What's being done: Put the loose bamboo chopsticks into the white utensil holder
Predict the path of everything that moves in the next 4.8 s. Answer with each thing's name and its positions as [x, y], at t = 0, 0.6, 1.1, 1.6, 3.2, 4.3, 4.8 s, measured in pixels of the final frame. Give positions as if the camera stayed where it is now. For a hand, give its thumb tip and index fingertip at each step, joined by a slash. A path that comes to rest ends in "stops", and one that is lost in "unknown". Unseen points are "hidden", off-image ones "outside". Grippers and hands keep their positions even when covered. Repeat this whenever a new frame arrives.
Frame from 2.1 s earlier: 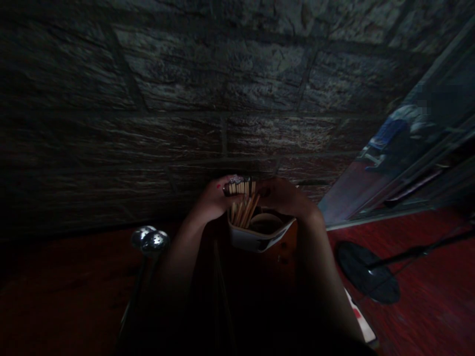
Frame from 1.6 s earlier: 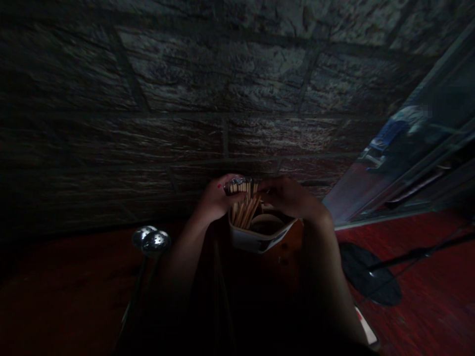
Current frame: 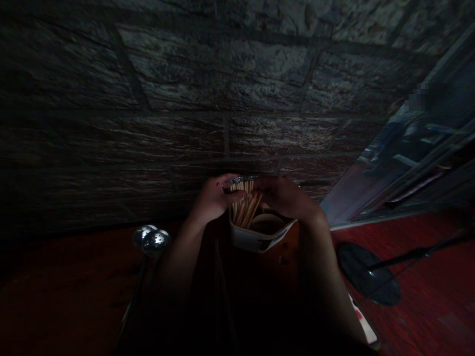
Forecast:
left hand: [247, 193]/[244, 178] [246, 195]/[244, 180] [245, 196]/[243, 177] [238, 197]/[241, 193] [238, 197]/[239, 200] [198, 291]/[205, 291] [189, 284]/[189, 257]
right hand: [258, 194]/[252, 197] [255, 195]/[251, 199] [256, 197]/[252, 195] [251, 199]/[248, 196] [255, 200]/[250, 198] [204, 293]/[208, 302] [197, 300]/[201, 290]

